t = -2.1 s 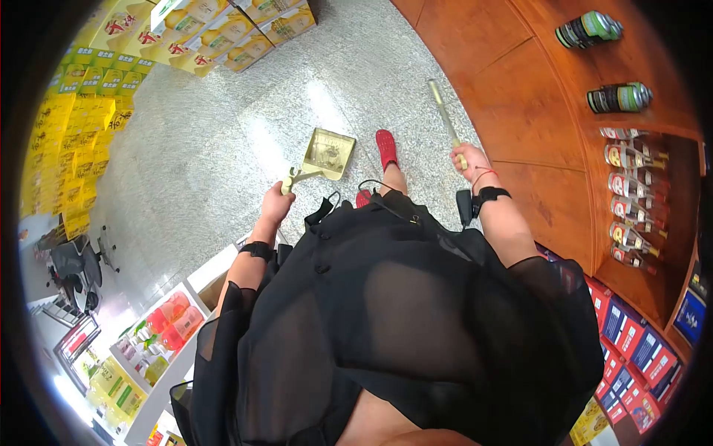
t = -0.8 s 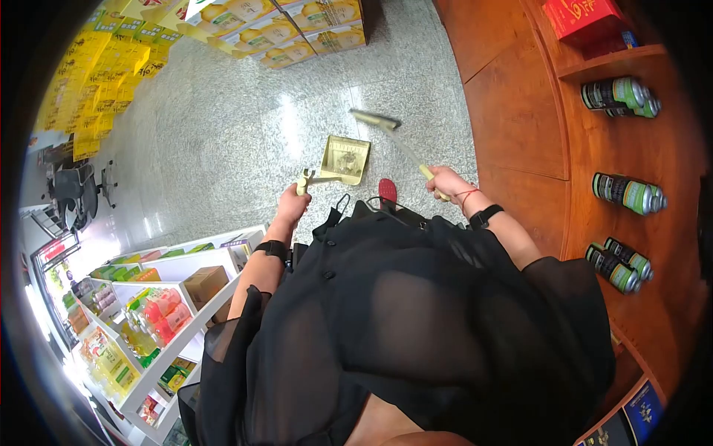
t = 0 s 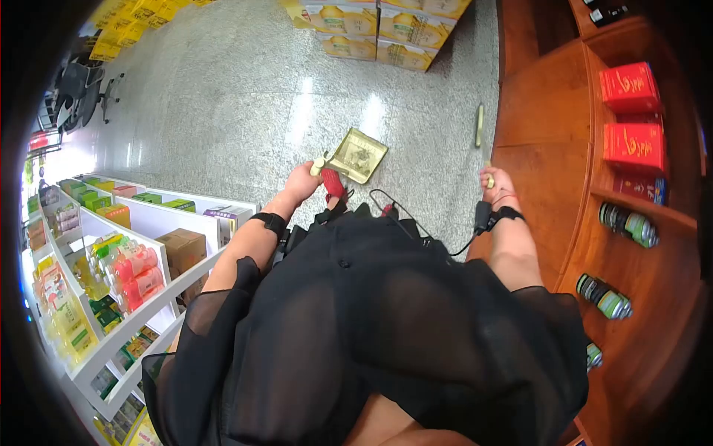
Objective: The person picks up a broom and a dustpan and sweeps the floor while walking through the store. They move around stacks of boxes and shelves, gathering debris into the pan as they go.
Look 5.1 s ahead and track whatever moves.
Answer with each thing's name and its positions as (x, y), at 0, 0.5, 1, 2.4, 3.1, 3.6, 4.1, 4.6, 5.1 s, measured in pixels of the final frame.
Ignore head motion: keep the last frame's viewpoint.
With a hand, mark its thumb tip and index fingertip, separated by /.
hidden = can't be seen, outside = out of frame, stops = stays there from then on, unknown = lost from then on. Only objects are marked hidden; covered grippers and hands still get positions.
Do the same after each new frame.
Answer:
pale green long-handled dustpan: (356, 157) (301, 115) (256, 119) (230, 74) (225, 64) (199, 67) (164, 85) (157, 96) (162, 74)
pale green broom: (483, 148) (348, 110) (331, 73) (271, 27) (256, 4) (224, 38) (199, 22) (170, 67) (195, 11)
left hand: (320, 177)/(317, 169) (275, 143)/(275, 137) (234, 154)/(234, 148) (212, 109)/(212, 111) (207, 90)/(207, 91) (188, 85)/(189, 87) (156, 107)/(157, 106) (149, 119)/(151, 119) (149, 101)/(150, 102)
right hand: (484, 168)/(484, 167) (375, 145)/(376, 133) (357, 97)/(358, 93) (291, 38)/(291, 38) outside (247, 20)/(250, 23) (209, 19)/(211, 19) (178, 55)/(187, 54) (204, 7)/(209, 7)

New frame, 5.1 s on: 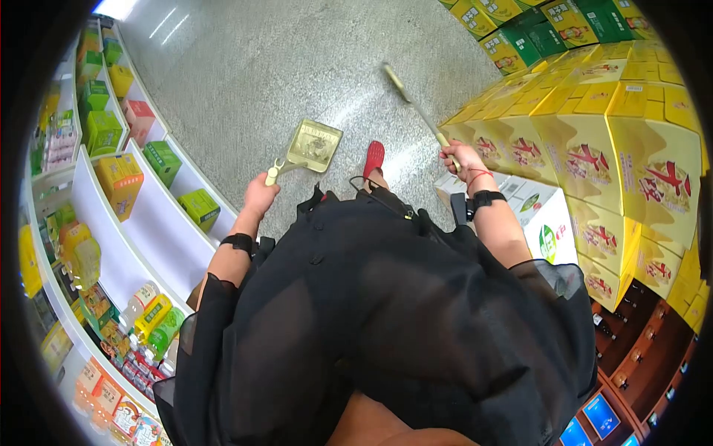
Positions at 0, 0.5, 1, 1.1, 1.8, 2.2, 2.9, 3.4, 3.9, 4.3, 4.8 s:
pale green long-handled dustpan: (312, 148) (376, 87) (406, 68) (410, 65) (391, 16) outside outside outside outside outside outside
pale green broom: (423, 116) (429, 103) (490, 80) (487, 82) (464, 33) (442, 23) (483, 15) (493, 13) outside outside outside
left hand: (275, 188)/(273, 180) (340, 112)/(337, 108) (371, 74)/(367, 70) (376, 68)/(372, 64) (360, 15)/(358, 14) outside outside outside unknown
right hand: (443, 149)/(441, 142) (463, 136)/(456, 128) (496, 106)/(493, 103) (490, 103)/(488, 102) (485, 65)/(485, 66) (439, 40)/(440, 40) (496, 37)/(495, 41) (488, 27)/(487, 27) (501, 13)/(496, 14) outside outside

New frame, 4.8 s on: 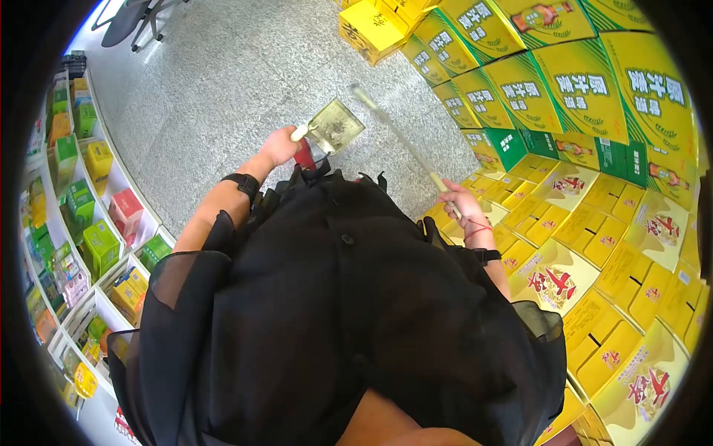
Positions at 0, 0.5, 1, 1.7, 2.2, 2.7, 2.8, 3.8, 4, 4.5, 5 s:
pale green long-handled dustpan: (333, 127) (276, 88) (230, 74) (234, 49) (235, 24) (220, 29) (214, 34) (192, 159) (201, 190) (233, 240) (223, 247)
pale green broom: (404, 143) (381, 98) (304, 72) (275, 27) outside (262, 2) outside (194, 105) (174, 115) (193, 193) (160, 222)
left hand: (299, 146)/(297, 138) (242, 112)/(243, 106) (213, 102)/(214, 96) (204, 82)/(203, 82) (209, 59)/(207, 62) (204, 54)/(203, 58) (203, 62)/(201, 65) (209, 177)/(209, 180) (223, 210)/(223, 212) (260, 248)/(262, 250) (250, 261)/(254, 262)
right hand: (443, 196)/(444, 181) (386, 133)/(387, 128) (341, 106)/(347, 97) (312, 29)/(310, 30) outside outside outside (210, 56)/(209, 61) (188, 80)/(188, 78) (197, 157)/(197, 162) (146, 191)/(150, 194)

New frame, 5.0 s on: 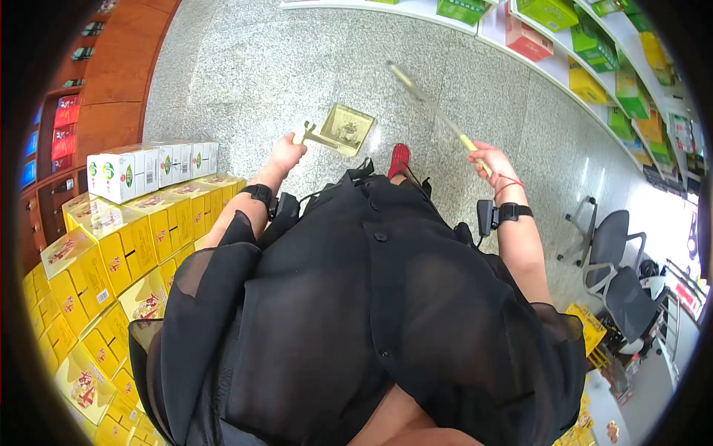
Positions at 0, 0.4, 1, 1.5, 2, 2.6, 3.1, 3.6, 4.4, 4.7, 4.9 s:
pale green long-handled dustpan: (345, 130) (360, 94) (364, 81) (322, 57) (273, 54) (255, 48) (255, 29) (253, 23) (283, 35) (314, 35) (343, 32)
pale green broom: (442, 116) (469, 73) (391, 58) (396, 22) (327, 23) outside outside outside (342, 11) outside (420, 16)
left hand: (303, 148)/(302, 141) (327, 120)/(324, 116) (331, 97)/(328, 94) (307, 81)/(303, 81) (263, 77)/(261, 77) (243, 80)/(241, 80) (246, 61)/(243, 64) (248, 54)/(246, 57) (269, 64)/(268, 63) (283, 64)/(283, 63) (305, 59)/(306, 58)
right hand: (472, 156)/(470, 143) (481, 93)/(482, 92) (442, 64)/(429, 62) (422, 36)/(417, 35) (378, 17)/(377, 18) (331, 2)/(331, 2) outside outside (394, 24)/(390, 21) (409, 16)/(407, 11) (431, 42)/(429, 38)

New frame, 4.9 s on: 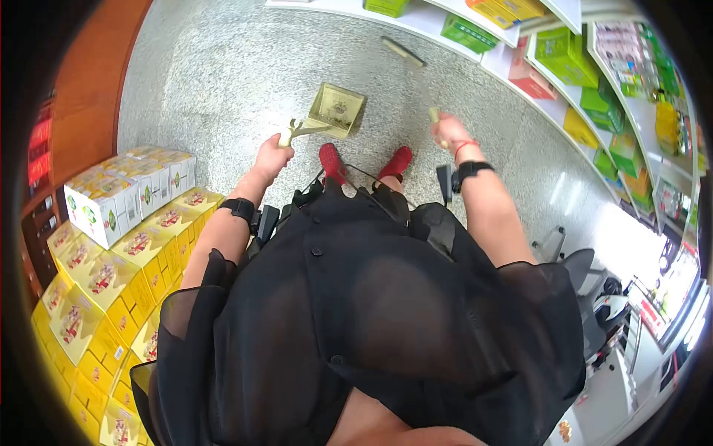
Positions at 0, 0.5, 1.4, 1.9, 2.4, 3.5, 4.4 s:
pale green long-handled dustpan: (335, 111) (400, 107) (487, 110) (524, 103) (554, 105) (572, 144) (556, 183)
pale green broom: (427, 85) (471, 137) (514, 146) (575, 176) (568, 146) (597, 173) (593, 179)
left hand: (291, 151)/(291, 143) (349, 133)/(346, 125) (457, 106)/(451, 99) (496, 96)/(491, 89) (536, 103)/(529, 96) (561, 165)/(553, 157) (542, 216)/(532, 204)
right hand: (432, 126)/(431, 112) (497, 204)/(493, 187) (526, 199)/(522, 182) (570, 202)/(570, 197) (568, 191)/(565, 179) (596, 209)/(593, 198) (596, 205)/(592, 193)

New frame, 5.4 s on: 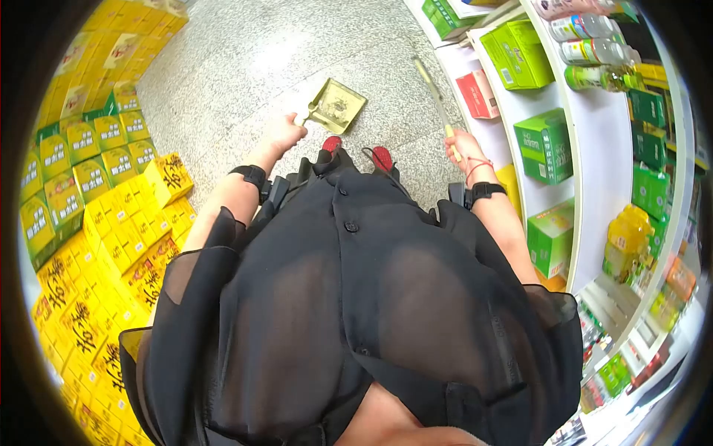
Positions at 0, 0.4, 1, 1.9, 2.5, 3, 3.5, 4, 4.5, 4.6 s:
pale green long-handled dustpan: (336, 108) (340, 131) (321, 185) (305, 271) (306, 309) (299, 319) (279, 318) (267, 321) (276, 338) (279, 342)
pale green broom: (440, 106) (402, 132) (389, 98) (294, 175) (302, 290) (240, 262) (252, 296) (212, 287) (251, 325) (249, 332)
left hand: (301, 132)/(298, 124) (318, 156)/(316, 150) (309, 225)/(303, 216) (318, 300)/(311, 293) (323, 324)/(318, 322) (325, 333)/(323, 330) (303, 332)/(305, 331) (291, 334)/(293, 333) (292, 344)/(294, 341) (295, 347)/(296, 345)
right hand: (447, 141)/(446, 134) (452, 164)/(445, 147) (415, 117)/(411, 112) (324, 176)/(320, 167) (323, 278)/(316, 266) (254, 255)/(254, 252) (248, 282)/(248, 275) (217, 280)/(216, 275) (235, 315)/(237, 309) (235, 323)/(234, 315)

